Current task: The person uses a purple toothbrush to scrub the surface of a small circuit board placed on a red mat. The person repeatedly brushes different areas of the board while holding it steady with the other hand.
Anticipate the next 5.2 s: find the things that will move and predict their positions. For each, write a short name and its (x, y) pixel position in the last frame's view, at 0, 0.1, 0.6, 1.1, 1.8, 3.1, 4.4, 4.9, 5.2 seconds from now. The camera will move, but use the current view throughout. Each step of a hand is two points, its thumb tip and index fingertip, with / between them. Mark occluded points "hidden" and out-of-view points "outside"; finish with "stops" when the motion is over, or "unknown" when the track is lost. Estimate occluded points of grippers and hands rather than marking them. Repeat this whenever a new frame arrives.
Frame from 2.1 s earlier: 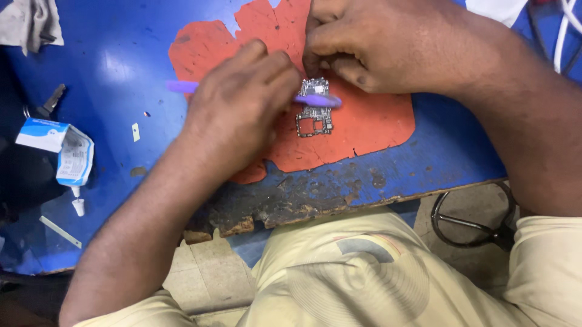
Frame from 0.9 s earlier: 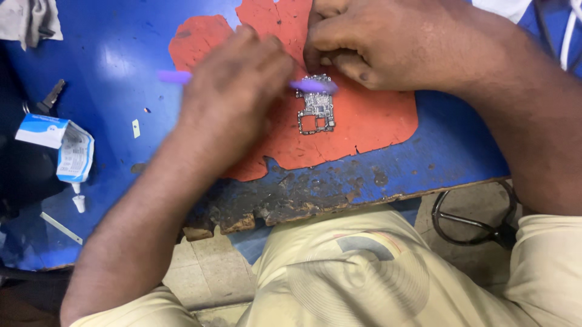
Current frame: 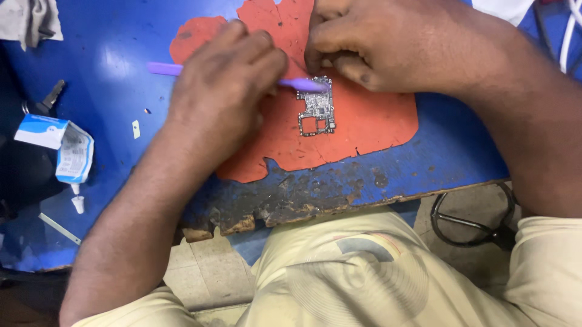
purple toothbrush: (238, 77) (238, 77) (259, 91) (233, 74) (283, 140) (345, 50) (346, 52) (333, 62) (331, 67)
left hand: (267, 89)/(272, 81) (264, 89)/(272, 79) (286, 98)/(284, 93) (262, 85)/(267, 79) (286, 126)/(285, 128) (295, 141)/(313, 76) (284, 134)/(322, 66) (280, 132)/(315, 68) (279, 132)/(314, 67)
right hand: (335, 72)/(316, 66) (337, 70)/(317, 66) (336, 68)/(319, 64) (337, 69)/(318, 66) (312, 107)/(298, 88) (370, 19)/(361, 33) (376, 37)/(351, 39) (379, 31)/(349, 29) (377, 28)/(358, 30)

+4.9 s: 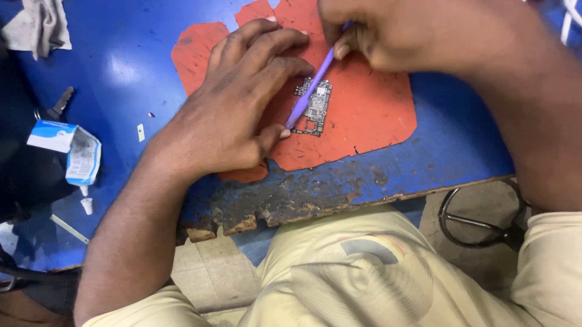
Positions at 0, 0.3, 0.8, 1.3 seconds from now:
purple toothbrush: (327, 62) (326, 67) (335, 41) (331, 65)
left hand: (274, 133)/(306, 68) (274, 133)/(304, 67) (288, 137)/(303, 65) (284, 140)/(306, 72)
right hand: (372, 28)/(342, 27) (370, 25)/(351, 29) (372, 33)/(352, 37) (370, 28)/(347, 31)

